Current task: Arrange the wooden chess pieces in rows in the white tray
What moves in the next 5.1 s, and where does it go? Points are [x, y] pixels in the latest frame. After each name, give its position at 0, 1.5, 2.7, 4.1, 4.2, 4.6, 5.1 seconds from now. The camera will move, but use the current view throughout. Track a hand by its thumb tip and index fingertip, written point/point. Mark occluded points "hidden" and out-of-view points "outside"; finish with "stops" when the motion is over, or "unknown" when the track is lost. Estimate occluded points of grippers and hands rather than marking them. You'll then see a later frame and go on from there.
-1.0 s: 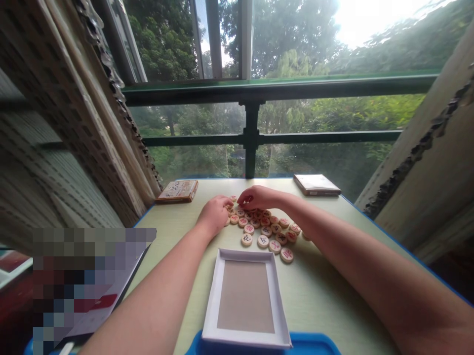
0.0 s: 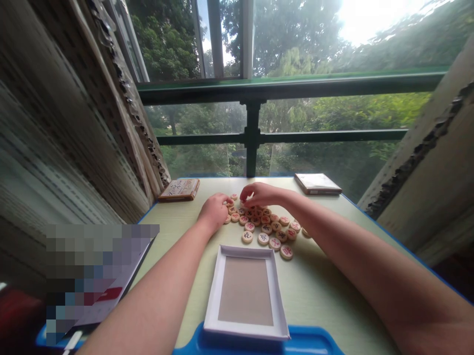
left hand: [222, 205]/[233, 204] [229, 256]/[226, 254] [246, 227]/[245, 222] [231, 204]/[225, 200] [232, 205]/[226, 200] [239, 209]/[232, 207] [238, 210]/[233, 208]
right hand: [247, 205]/[242, 202] [257, 274]/[249, 270] [283, 209]/[282, 204] [254, 230]/[252, 227] [254, 232]/[251, 227] [258, 233]/[252, 231] [254, 233]/[256, 225]

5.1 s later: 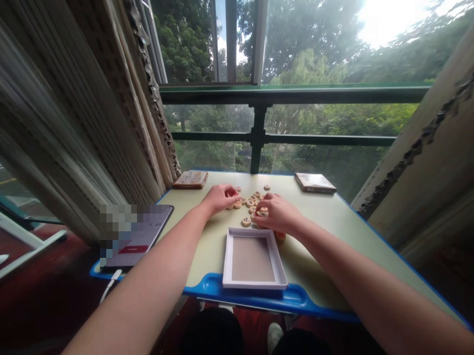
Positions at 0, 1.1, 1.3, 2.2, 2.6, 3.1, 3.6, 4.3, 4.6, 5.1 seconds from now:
round wooden chess piece with red character: hidden hidden hidden hidden [231, 192] [241, 197] [245, 201] [238, 225] [234, 231] [234, 234]
left hand: [241, 195]/[236, 195] [239, 201]/[237, 199] [239, 201]/[238, 200] [237, 198]/[234, 196] [236, 196]/[235, 194] [245, 204]/[245, 195] [246, 205]/[249, 201] [244, 203]/[235, 210] [237, 217]/[236, 216] [233, 224]/[235, 220]
right hand: [253, 215]/[255, 209] [239, 240]/[239, 239] [236, 237]/[235, 237] [236, 232]/[236, 233] [236, 234]/[239, 234] [251, 205]/[250, 195] [248, 206]/[246, 203] [238, 227]/[236, 225] [237, 235]/[235, 232] [237, 238]/[231, 234]

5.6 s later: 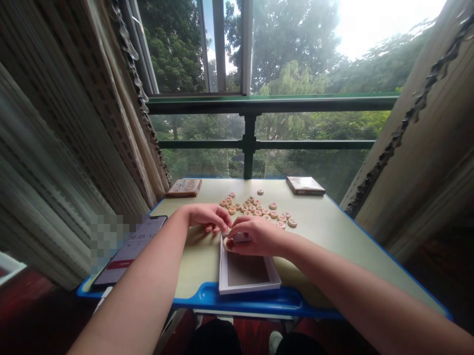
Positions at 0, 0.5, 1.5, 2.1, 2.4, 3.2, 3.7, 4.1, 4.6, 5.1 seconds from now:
round wooden chess piece with red character: [230, 245] [232, 252] [235, 254] [234, 247] [233, 240] [230, 243] stops
left hand: [228, 232]/[231, 229] [228, 231]/[230, 228] [227, 238]/[231, 233] [226, 239]/[231, 234] [221, 240]/[231, 233] [219, 196]/[220, 196] [233, 212]/[232, 211] [233, 211]/[238, 208] [231, 202]/[236, 195] [236, 204]/[239, 205]
right hand: [233, 249]/[228, 243] [239, 256]/[236, 254] [239, 259]/[234, 248] [235, 255]/[233, 246] [230, 247]/[232, 238] [238, 220]/[240, 220] [264, 211]/[264, 217] [259, 212]/[256, 214] [263, 205]/[260, 208] [254, 207]/[248, 205]

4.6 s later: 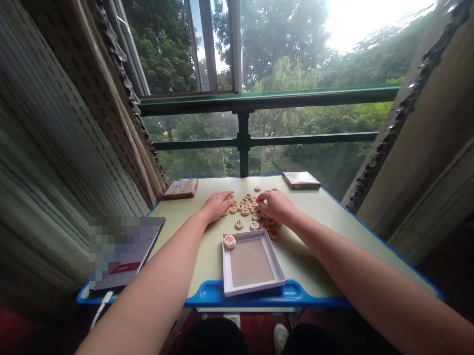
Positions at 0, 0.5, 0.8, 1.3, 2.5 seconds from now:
left hand: [229, 200]/[234, 192] [234, 201]/[237, 203] [232, 201]/[234, 202] [223, 199]/[229, 197] [226, 200]/[229, 201]
right hand: [260, 201]/[258, 204] [251, 203]/[245, 201] [273, 201]/[269, 200] [272, 203]/[265, 199] [263, 205]/[260, 204]

